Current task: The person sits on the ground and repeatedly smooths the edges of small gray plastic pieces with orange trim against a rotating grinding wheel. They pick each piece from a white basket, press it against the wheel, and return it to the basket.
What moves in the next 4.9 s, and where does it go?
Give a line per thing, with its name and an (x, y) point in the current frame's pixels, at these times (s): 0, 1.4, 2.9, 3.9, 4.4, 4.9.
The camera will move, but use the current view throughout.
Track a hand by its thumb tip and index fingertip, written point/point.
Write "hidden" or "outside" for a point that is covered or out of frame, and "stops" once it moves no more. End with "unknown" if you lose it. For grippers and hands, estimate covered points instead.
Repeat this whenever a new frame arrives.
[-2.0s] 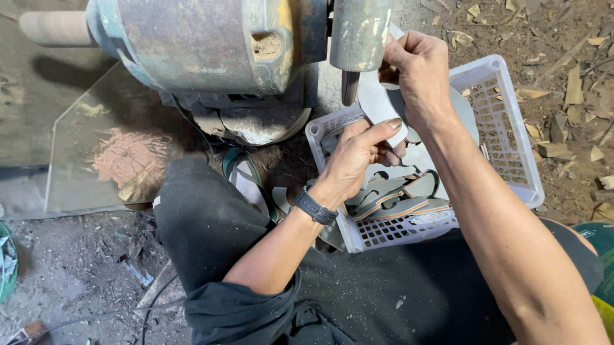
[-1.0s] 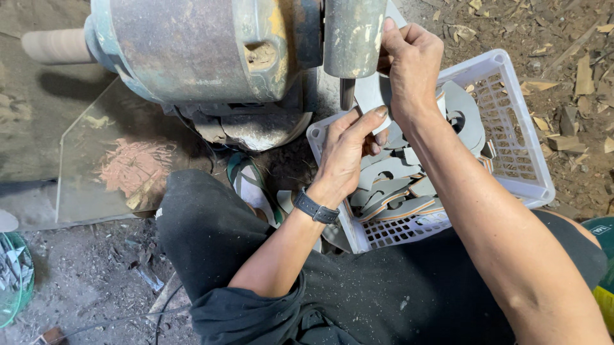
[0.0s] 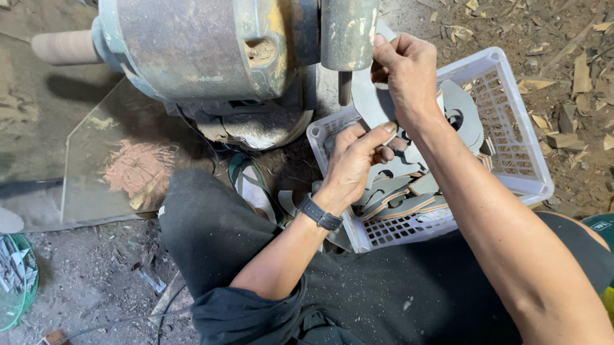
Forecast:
curved gray plastic piece with orange trim: (366, 98) (401, 134) (365, 88) (380, 108) (417, 130) (405, 145)
left hand: (389, 128)/(396, 129) (402, 173)/(395, 175) (377, 110)/(386, 125) (415, 130)/(431, 145) (455, 187)/(437, 193) (372, 163)/(371, 154)
right hand: (369, 22)/(369, 50) (377, 102)/(379, 107) (367, 20)/(371, 49) (359, 71)/(373, 88) (378, 113)/(376, 129) (412, 109)/(403, 108)

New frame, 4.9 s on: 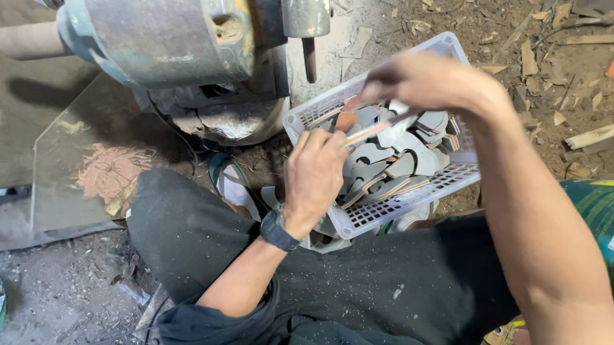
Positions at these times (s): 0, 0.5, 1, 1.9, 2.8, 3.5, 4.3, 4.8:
curved gray plastic piece with orange trim: (376, 127) (362, 93) (355, 89) (340, 93) (339, 118) (355, 92) (338, 96) (337, 97)
left hand: (347, 147)/(345, 138) (357, 148)/(358, 139) (360, 127)/(358, 105) (343, 97)/(352, 95) (348, 133)/(355, 129) (360, 135)/(350, 121) (339, 112)/(345, 115) (338, 113)/(344, 113)
right hand: (380, 93)/(372, 94) (385, 85)/(375, 77) (366, 76)/(353, 73) (334, 49)/(334, 57) (335, 88)/(335, 96) (365, 72)/(350, 77) (346, 74)/(345, 69) (345, 74)/(345, 70)

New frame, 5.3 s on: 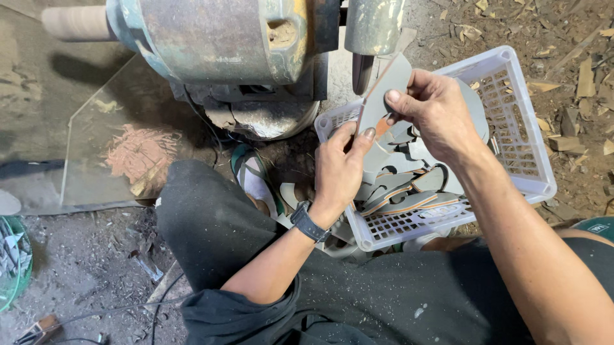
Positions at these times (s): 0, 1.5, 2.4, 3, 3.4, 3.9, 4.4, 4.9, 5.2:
curved gray plastic piece with orange trim: (375, 105) (394, 126) (377, 109) (380, 113) (381, 109) (383, 102) (383, 93) (379, 104) (377, 111)
left hand: (370, 132)/(369, 127) (394, 154)/(394, 162) (394, 123)/(405, 127) (397, 128)/(408, 133) (398, 125)/(410, 130) (398, 114)/(411, 111) (395, 99)/(412, 99) (393, 115)/(405, 117) (392, 125)/(406, 125)
right hand: (387, 93)/(384, 90) (404, 169)/(398, 166) (379, 71)/(373, 78) (381, 73)/(378, 84) (382, 68)/(384, 82) (383, 58)/(381, 69) (383, 42)/(380, 52) (379, 60)/(381, 72) (380, 70)/(375, 78)

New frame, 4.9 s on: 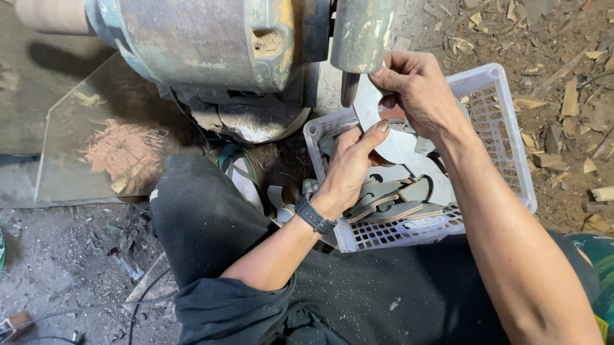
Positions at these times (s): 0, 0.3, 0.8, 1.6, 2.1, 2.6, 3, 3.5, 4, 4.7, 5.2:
curved gray plastic piece with orange trim: (369, 113) (367, 120) (380, 121) (391, 114) (380, 111) (379, 105) (379, 114) (378, 117) (412, 114) (418, 110) (416, 108)
left hand: (382, 125)/(395, 127) (381, 136)/(395, 135) (380, 161)/(371, 162) (365, 140)/(384, 142) (360, 135)/(374, 135) (361, 123)/(375, 121) (360, 137)/(373, 135) (366, 165)/(362, 161) (429, 148)/(429, 151) (438, 137)/(427, 150) (440, 136)/(432, 147)
right hand: (371, 69)/(373, 81) (372, 80)/(367, 87) (398, 100)/(381, 111) (389, 81)/(385, 80) (373, 77)/(369, 79) (376, 62)/(375, 68) (373, 77)/(367, 76) (390, 95)/(377, 102) (386, 84)/(386, 98) (378, 85)/(378, 96) (378, 83)/(379, 93)

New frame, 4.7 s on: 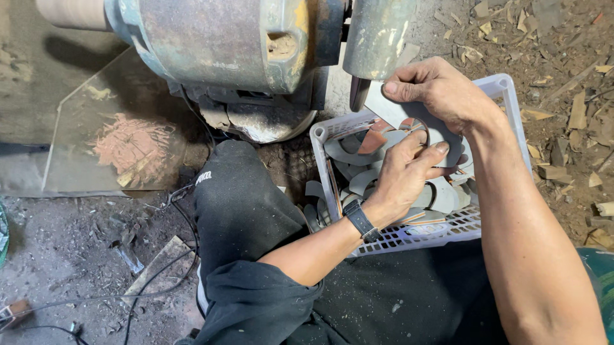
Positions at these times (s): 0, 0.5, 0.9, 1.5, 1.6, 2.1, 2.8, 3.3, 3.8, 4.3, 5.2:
curved gray plastic piece with orange trim: (425, 117) (423, 114) (424, 110) (403, 124) (397, 124) (388, 113) (395, 117) (404, 132) (410, 120) stops
left hand: (444, 145)/(432, 156) (446, 143)/(438, 154) (446, 139)/(450, 143) (400, 162)/(403, 167) (389, 162)/(395, 157) (372, 144)/(381, 136) (376, 163)/(375, 154) (390, 160)/(384, 149) (417, 146)/(427, 152) (419, 141)/(429, 143) (417, 137)/(426, 139)
right hand: (387, 90)/(385, 101) (386, 88)/(387, 99) (390, 85)/(392, 94) (384, 84)/(387, 99) (384, 80)/(385, 96) (385, 68)/(378, 75) (413, 117)/(414, 99) (400, 117)/(394, 114) (382, 85)/(379, 93) (381, 82)/(377, 88) (380, 80)/(374, 84)

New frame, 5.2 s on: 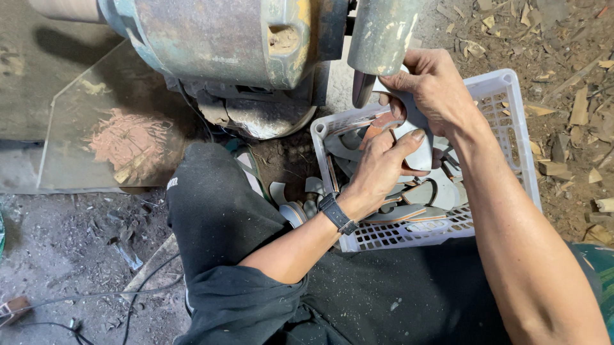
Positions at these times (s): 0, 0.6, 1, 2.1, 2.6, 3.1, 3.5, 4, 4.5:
curved gray plastic piece with orange trim: (414, 115) (421, 116) (403, 103) (416, 102) (416, 102) (417, 111) (407, 119) (398, 120) (387, 121)
left hand: (419, 133)/(427, 136) (410, 158)/(390, 135) (406, 149)/(397, 137) (462, 102)/(463, 98) (463, 103)/(469, 100) (456, 129)/(451, 137) (444, 136)/(459, 140) (432, 145)/(444, 151) (416, 147)/(426, 154)
right hand: (382, 75)/(376, 79) (421, 75)/(416, 96) (416, 75)/(410, 76) (401, 81)/(389, 67) (399, 78)/(392, 63) (394, 83)/(393, 77) (385, 76)/(395, 90) (384, 72)/(392, 90) (387, 65)/(389, 83)

